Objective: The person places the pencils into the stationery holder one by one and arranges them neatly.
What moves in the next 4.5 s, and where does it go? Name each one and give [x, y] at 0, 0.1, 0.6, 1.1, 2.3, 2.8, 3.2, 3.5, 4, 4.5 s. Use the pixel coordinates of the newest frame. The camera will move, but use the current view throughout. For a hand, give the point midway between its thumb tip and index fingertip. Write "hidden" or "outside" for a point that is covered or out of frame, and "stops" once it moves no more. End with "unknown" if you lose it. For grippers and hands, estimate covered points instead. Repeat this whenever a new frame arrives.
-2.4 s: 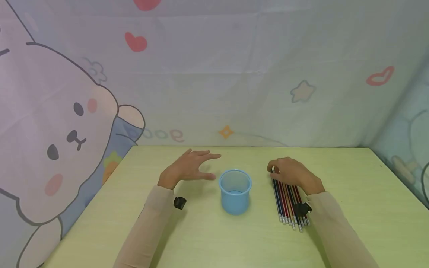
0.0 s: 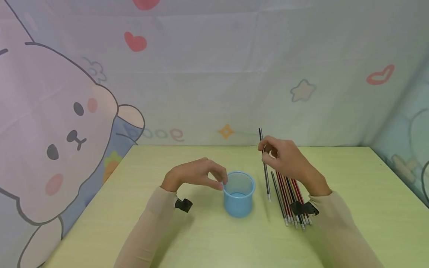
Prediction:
dark blue striped pencil: [265, 165] [264, 162] [251, 160] [238, 176] [230, 181] [230, 181] [232, 182] [235, 182] stops
right hand: [258, 151] [259, 149] [249, 150] [234, 167] [229, 170] [230, 169] [228, 170] [233, 167] [250, 164] [263, 166]

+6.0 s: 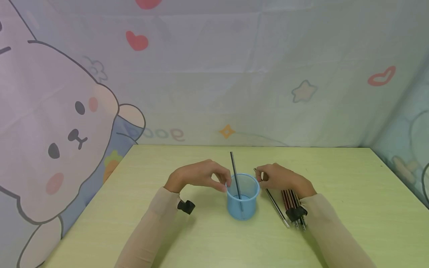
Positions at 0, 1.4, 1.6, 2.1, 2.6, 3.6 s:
dark blue striped pencil: [271, 197] [256, 159] [249, 167] [241, 179] stops
right hand: [256, 180] [253, 146] [245, 153] [236, 166] [235, 167] [244, 164]

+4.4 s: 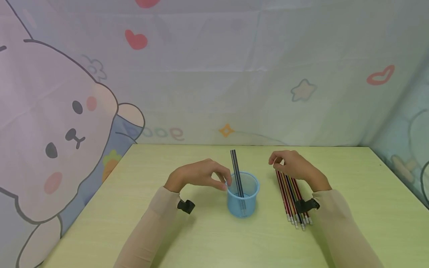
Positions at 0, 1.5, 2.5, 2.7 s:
red striped pencil: [283, 196] [278, 199] [268, 171] [267, 163]
right hand: [268, 164] [264, 182] [258, 159] [260, 153]

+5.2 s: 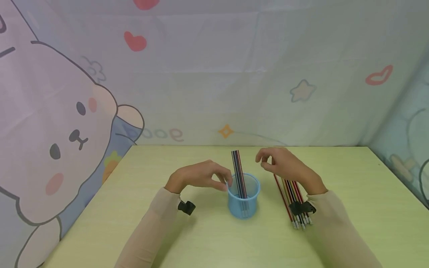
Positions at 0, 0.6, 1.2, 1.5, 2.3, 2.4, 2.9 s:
red striped pencil: [284, 201] [284, 201] [285, 202] [284, 202] [276, 180] [274, 176] [269, 159]
right hand: [255, 162] [269, 170] [269, 185] [270, 186] [264, 166] [264, 162] [264, 147]

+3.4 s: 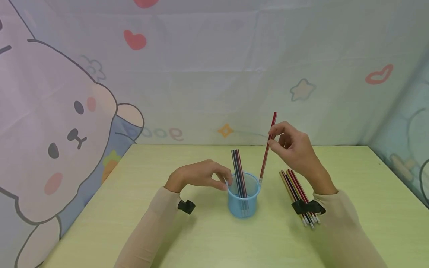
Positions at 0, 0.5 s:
red striped pencil: [267, 147] [251, 165]
right hand: [265, 139] [246, 154]

